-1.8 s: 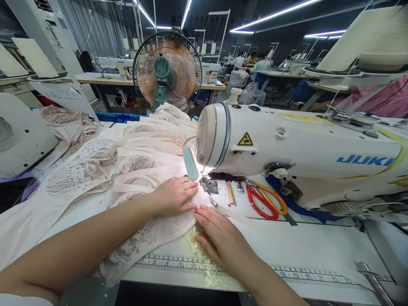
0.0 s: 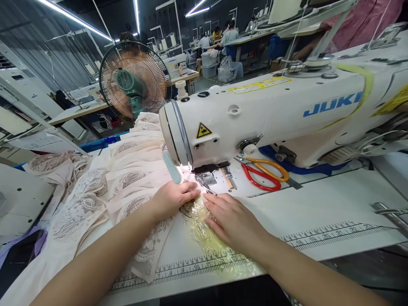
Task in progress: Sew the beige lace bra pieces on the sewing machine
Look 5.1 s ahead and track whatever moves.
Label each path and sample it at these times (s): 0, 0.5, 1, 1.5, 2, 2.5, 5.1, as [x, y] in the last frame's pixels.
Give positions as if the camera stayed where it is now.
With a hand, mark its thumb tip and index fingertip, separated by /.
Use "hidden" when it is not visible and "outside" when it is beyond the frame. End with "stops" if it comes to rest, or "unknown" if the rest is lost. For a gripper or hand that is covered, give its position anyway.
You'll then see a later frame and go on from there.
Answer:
beige lace bra piece: [147, 219] [147, 212] [146, 209] [159, 199] [160, 194] [134, 173] [134, 173]
beige lace bra piece: [73, 219] [73, 219] [73, 219] [73, 219] [73, 219] [78, 224] [140, 223]
left hand: [190, 196]/[200, 192] [188, 190]/[197, 186] [189, 181]/[191, 178] [181, 180]/[184, 174] [179, 182]/[180, 173] [67, 230]/[63, 228] [142, 286]/[162, 265]
right hand: [209, 217]/[204, 209] [210, 216]/[204, 210] [212, 215]/[206, 213] [208, 221]/[206, 216] [206, 220]/[206, 218] [208, 222]/[208, 223] [204, 213]/[200, 218]

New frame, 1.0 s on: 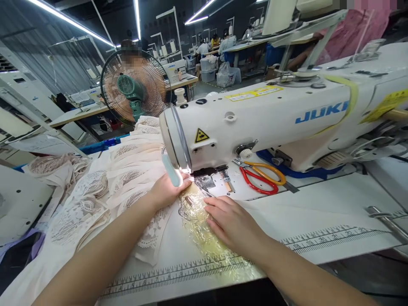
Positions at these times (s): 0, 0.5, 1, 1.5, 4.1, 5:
beige lace bra piece: [145, 212] [155, 203] [156, 199] [131, 177] stops
beige lace bra piece: [69, 223] [69, 223] [69, 223] [76, 227] [139, 226] [145, 226]
left hand: [188, 184]/[190, 181] [180, 184]/[183, 178] [178, 186]/[179, 176] [65, 233]/[61, 231] [140, 289]/[161, 267] [203, 216]/[194, 198]
right hand: [211, 218]/[204, 216] [207, 224]/[204, 220] [205, 223]/[204, 221] [207, 226]/[207, 226] [203, 216]/[198, 221] [220, 255]/[207, 236]

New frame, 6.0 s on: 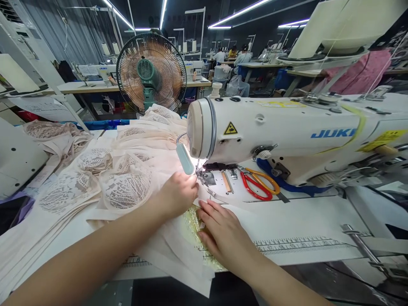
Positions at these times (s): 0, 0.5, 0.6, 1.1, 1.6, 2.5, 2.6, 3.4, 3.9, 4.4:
beige lace bra piece: [140, 200] [140, 201] [141, 201] [142, 198] [143, 193] [140, 198] [138, 199] [126, 256] [149, 217] [155, 212]
left hand: [194, 194]/[192, 194] [190, 211]/[192, 208] [192, 214]/[195, 206] [190, 210]/[197, 198] [188, 195]/[192, 188] [169, 208]/[176, 197] [150, 213]/[163, 198] [124, 208]/[125, 211] [182, 195]/[188, 190] [195, 167]/[190, 166]
right hand: [203, 229]/[196, 212] [209, 248]/[202, 242] [214, 249]/[208, 246] [216, 247]/[209, 244] [217, 247]/[209, 243] [215, 251]/[228, 267] [211, 268]/[216, 265] [234, 246]/[240, 257] [198, 216]/[196, 215] [184, 216]/[180, 196]

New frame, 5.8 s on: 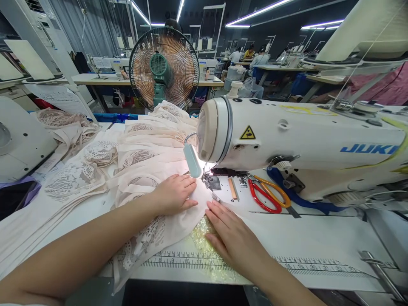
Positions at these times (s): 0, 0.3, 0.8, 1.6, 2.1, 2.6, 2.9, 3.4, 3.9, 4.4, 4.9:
beige lace bra piece: [153, 208] [154, 205] [157, 201] [162, 188] [164, 186] [172, 185] [167, 182] [165, 177] [168, 171] [127, 190] [115, 187]
left hand: [196, 203]/[197, 186] [195, 200]/[195, 185] [196, 203]/[195, 205] [188, 202]/[203, 200] [189, 201]/[202, 202] [191, 201]/[203, 197] [192, 200]/[203, 198] [191, 196]/[202, 198] [190, 184]/[199, 183] [183, 191]/[181, 194] [165, 202]/[166, 186]
right hand: [209, 232]/[203, 212] [206, 228]/[202, 208] [197, 219]/[195, 200] [203, 222]/[198, 204] [205, 219]/[201, 205] [204, 216]/[202, 203] [205, 218]/[202, 210] [209, 215]/[205, 212] [211, 213]/[204, 212] [210, 215]/[205, 215] [205, 215]/[204, 217]

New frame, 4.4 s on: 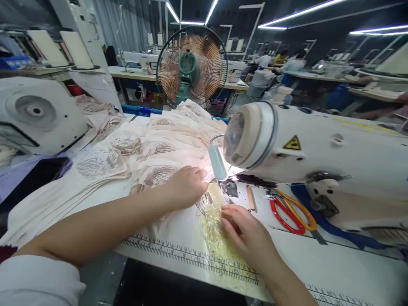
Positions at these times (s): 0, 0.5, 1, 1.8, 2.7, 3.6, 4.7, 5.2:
beige lace bra piece: [163, 178] [174, 170] [179, 166] [158, 141] stops
beige lace bra piece: [96, 164] [96, 164] [96, 164] [95, 172] [88, 177] [121, 235] [208, 299] [159, 199]
left hand: [200, 190]/[197, 192] [179, 198]/[181, 183] [178, 197]/[180, 183] [81, 174]/[74, 171] [65, 167]/[61, 165] [70, 301]/[89, 268] [157, 285]/[167, 261] [114, 207]/[135, 185]
right hand: [226, 220]/[220, 218] [220, 218]/[218, 220] [218, 219]/[217, 220] [218, 223]/[217, 223] [150, 196]/[156, 173] unknown

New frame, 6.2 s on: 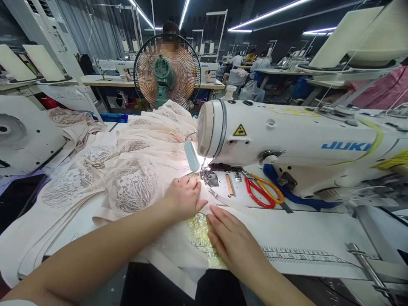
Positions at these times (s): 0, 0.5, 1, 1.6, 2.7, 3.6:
beige lace bra piece: [145, 197] [146, 193] [145, 189] [145, 185] [146, 180] [146, 179]
left hand: [206, 200]/[199, 184] [201, 194]/[199, 183] [196, 190]/[197, 183] [195, 198]/[197, 199] [195, 190]/[200, 189] [192, 181]/[193, 180]
right hand: [213, 229]/[206, 216] [208, 226]/[202, 212] [202, 227]/[196, 214] [199, 221]/[195, 205] [206, 219]/[199, 213] [199, 235]/[196, 223]

